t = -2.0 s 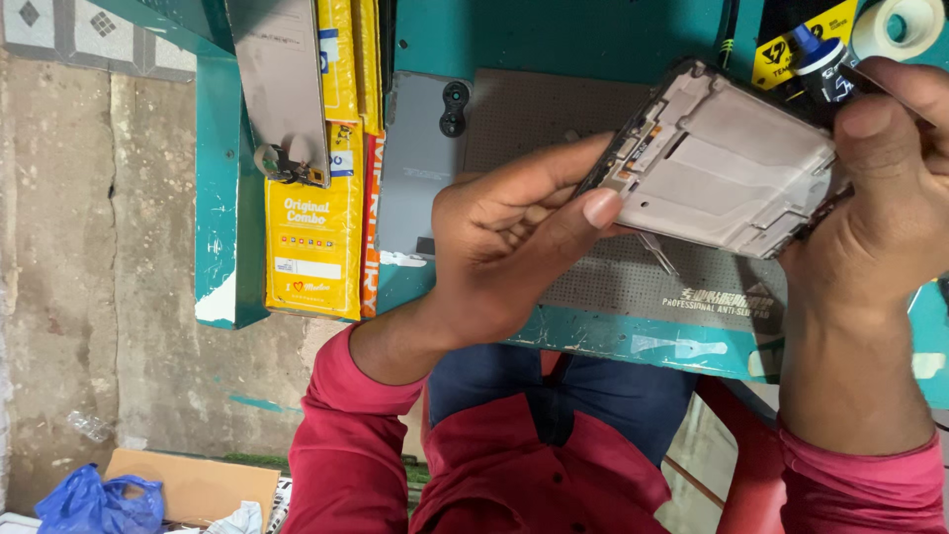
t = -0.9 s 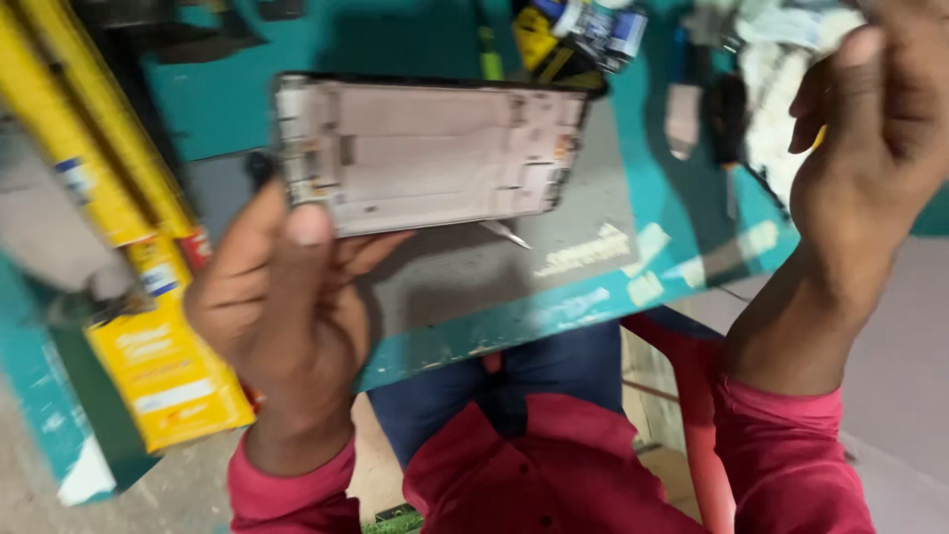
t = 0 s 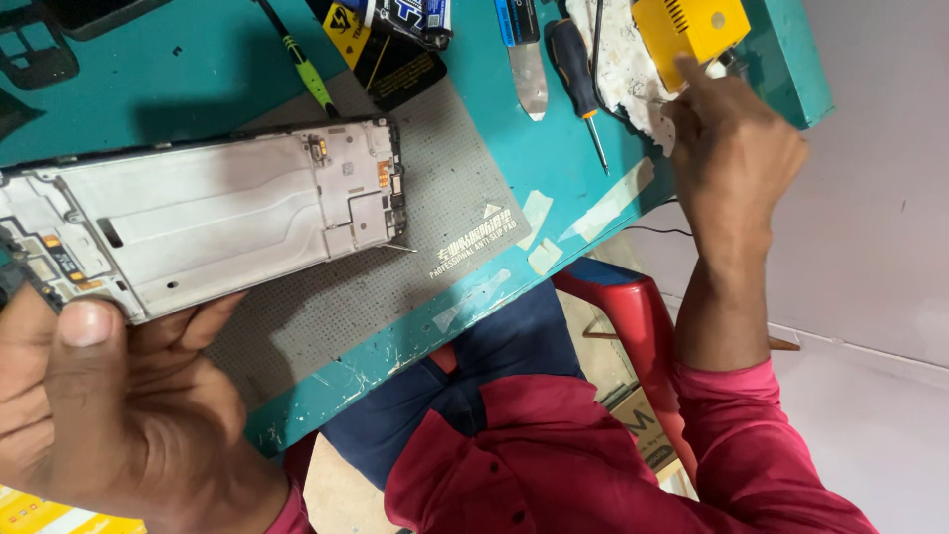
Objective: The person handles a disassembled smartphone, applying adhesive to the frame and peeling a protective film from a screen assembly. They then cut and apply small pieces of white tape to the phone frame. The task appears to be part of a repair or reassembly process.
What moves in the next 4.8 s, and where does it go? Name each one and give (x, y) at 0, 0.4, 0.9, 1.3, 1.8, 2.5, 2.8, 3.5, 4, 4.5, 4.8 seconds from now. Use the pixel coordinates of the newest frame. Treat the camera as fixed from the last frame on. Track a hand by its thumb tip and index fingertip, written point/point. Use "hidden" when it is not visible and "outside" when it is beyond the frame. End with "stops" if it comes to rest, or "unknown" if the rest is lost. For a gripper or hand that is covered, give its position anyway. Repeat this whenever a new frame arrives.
phone mid-frame chassis: (205, 220) (205, 218) (198, 231) (185, 242) (363, 146) (275, 159) (259, 162) (258, 178) (263, 176) (275, 183) (291, 162)
left hand: (92, 323)/(128, 257) (102, 320)/(139, 242) (92, 318)/(133, 253) (72, 337)/(101, 266) (223, 235)/(230, 184) (75, 286)/(90, 209) (83, 274)/(105, 193) (88, 284)/(109, 202) (90, 286)/(105, 204) (116, 288)/(136, 232) (131, 298)/(134, 234)
right hand: (692, 109)/(682, 80) (694, 102)/(677, 93) (671, 105)/(659, 103) (654, 96)/(662, 79) (469, 194)/(473, 129) (449, 214)/(463, 20) (430, 217)/(443, 20) (427, 226)/(421, 20) (426, 224)/(416, 22) (415, 210)/(424, 34) (413, 165)/(426, 21)

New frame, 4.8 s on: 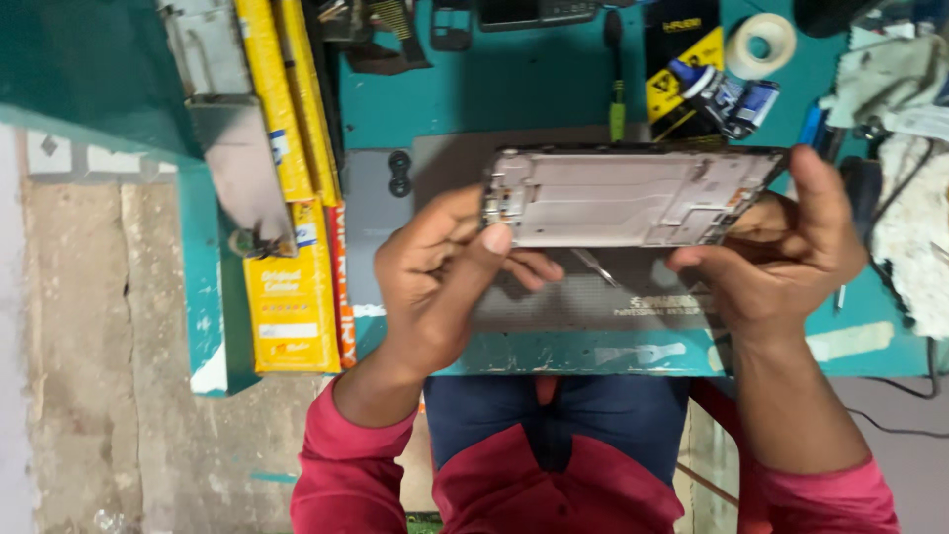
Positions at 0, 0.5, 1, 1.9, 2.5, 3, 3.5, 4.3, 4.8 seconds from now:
phone mid-frame chassis: (626, 196) (635, 190) (618, 194) (575, 194) (586, 190) (563, 259) (491, 262) (457, 264) (472, 254)
metal tweezers: (593, 266) (593, 266) (593, 266) (593, 266) (593, 266) (593, 266) (593, 266) (595, 217) (596, 176)
left hand: (494, 231)/(514, 187) (500, 238)/(523, 190) (510, 261)/(524, 197) (494, 222)/(456, 149) (502, 207)/(480, 156) (474, 269)/(485, 231) (515, 313)/(489, 220) (511, 314)/(419, 211) (516, 299)/(425, 181)
right hand: (681, 241)/(793, 152) (691, 230)/(786, 147) (676, 229)/(744, 137) (708, 237)/(682, 244) (715, 211)/(692, 218) (661, 219)/(667, 196) (553, 291)/(572, 224) (639, 201)/(632, 186) (588, 226)/(596, 216)

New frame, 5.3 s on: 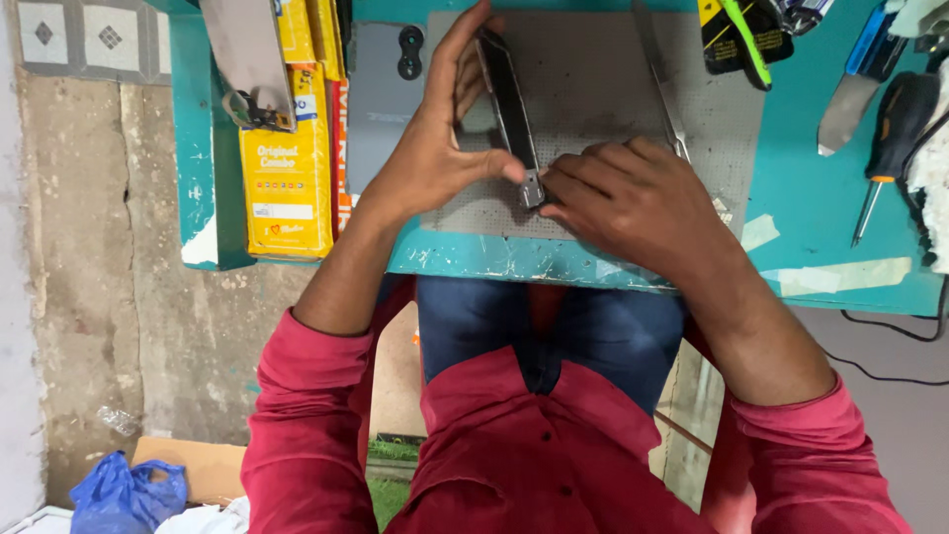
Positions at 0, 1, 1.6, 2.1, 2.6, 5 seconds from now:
phone mid-frame chassis: (510, 116) (543, 117) (555, 131) (549, 149) stops
blue-capped adhesive tube: (798, 12) hidden outside (696, 38) (660, 75) hidden
left hand: (527, 195)/(469, 18) (551, 232)/(521, 25) (556, 195)/(545, 60) outside (641, 13)/(655, 16) (590, 37)/(604, 34)
right hand: (549, 211)/(552, 178) outside outside outside (672, 33)/(667, 13) unknown

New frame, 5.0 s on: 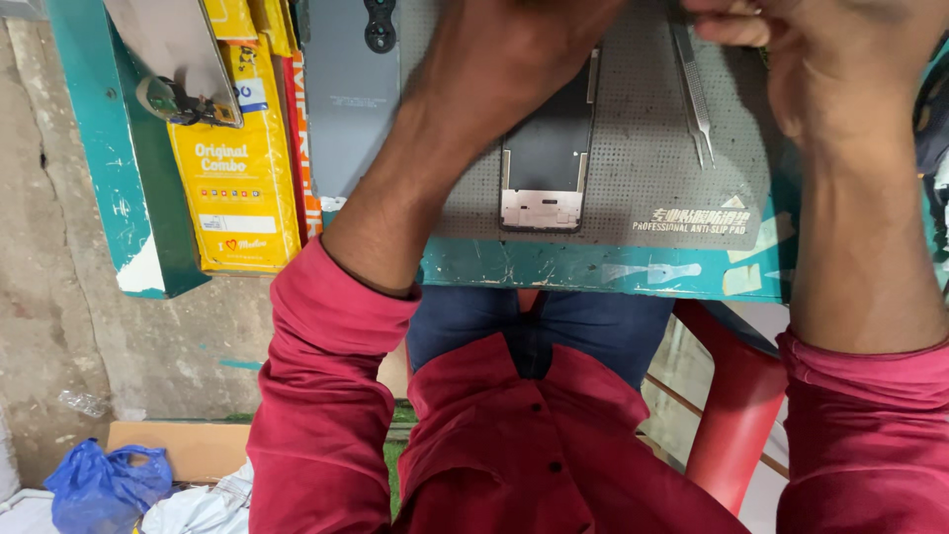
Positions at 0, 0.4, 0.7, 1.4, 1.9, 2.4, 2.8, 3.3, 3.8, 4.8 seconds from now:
blue-capped adhesive tube: hidden outside outside (690, 4) (674, 2) outside outside (634, 20) outside (765, 1)
silver-backed phone screen assembly: (175, 52) (175, 52) (175, 52) (175, 52) (175, 52) (175, 52) (175, 52) (175, 52) (175, 16) (106, 19)
left hand: (591, 5)/(610, 4) (616, 6)/outside (636, 16)/outside outside/(583, 10) (628, 16)/outside outside outside outside outside (176, 43)/outside

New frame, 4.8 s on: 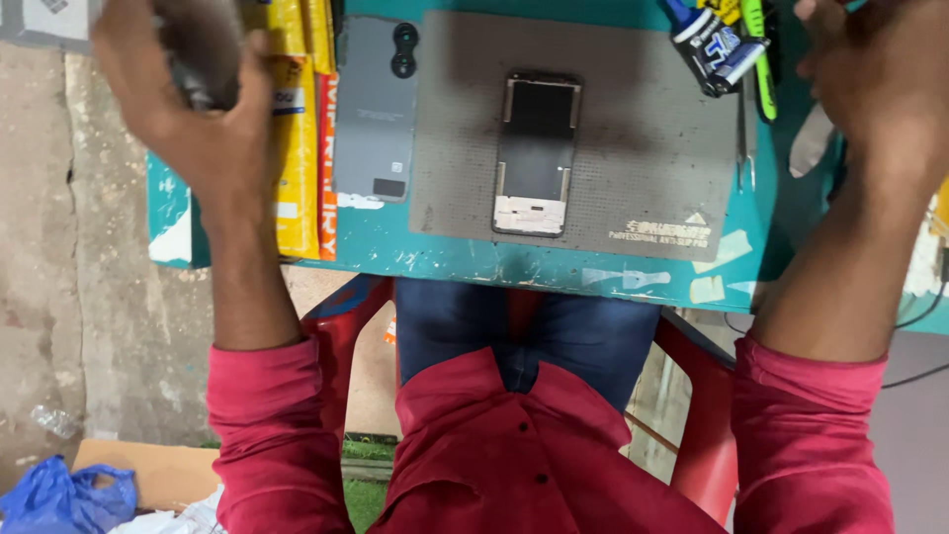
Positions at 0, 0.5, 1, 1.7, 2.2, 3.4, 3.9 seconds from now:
green and black toothbrush: hidden hidden hidden (529, 91) (539, 77) (525, 86) (517, 162)
silver-backed phone screen assembly: (200, 44) (243, 59) (261, 71) (427, 153) (435, 154) (409, 155) (382, 128)
left hand: (261, 64)/outside (294, 92)/(159, 25) (256, 56)/(189, 32) (427, 157)/(399, 73) (436, 162)/(414, 81) (398, 148)/(383, 75) (344, 114)/(339, 66)
right hand: (821, 8)/(817, 7) (812, 9)/outside (687, 2)/outside (423, 96)/(392, 68) (448, 90)/(410, 77) (494, 92)/(475, 80) (479, 182)/(456, 184)

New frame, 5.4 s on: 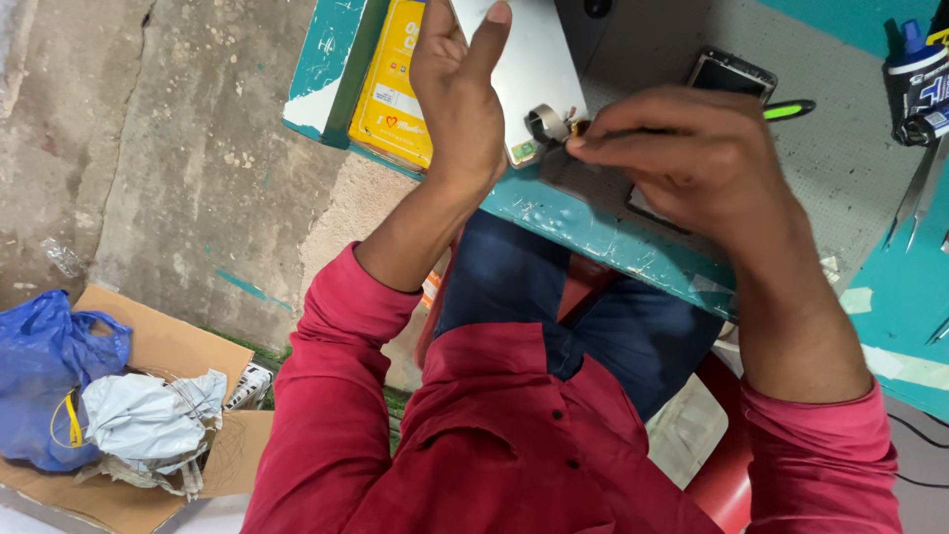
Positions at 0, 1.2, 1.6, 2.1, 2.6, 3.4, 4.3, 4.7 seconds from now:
green and black toothbrush: (727, 116) (845, 53) (816, 63) (758, 47) (721, 86) (654, 93) (694, 62) (659, 78)
silver-backed phone screen assembly: (526, 71) (710, 33) (702, 25) (616, 84) (586, 105) (583, 106) (614, 78) (614, 103)
left hand: (506, 11)/outside (563, 90)/(609, 39) (583, 106)/(603, 51) (596, 103)/(607, 61) (591, 114)/(618, 74) (584, 115)/(605, 79) (589, 97)/(607, 61) (607, 110)/(621, 74)
right hand: (603, 148)/(574, 141) (768, 33)/outside (725, 27)/(803, 19) (723, 61)/(745, 10) (614, 117)/(632, 84) (638, 105)/(646, 68) (693, 69)/(716, 33) (652, 85)/(679, 46)

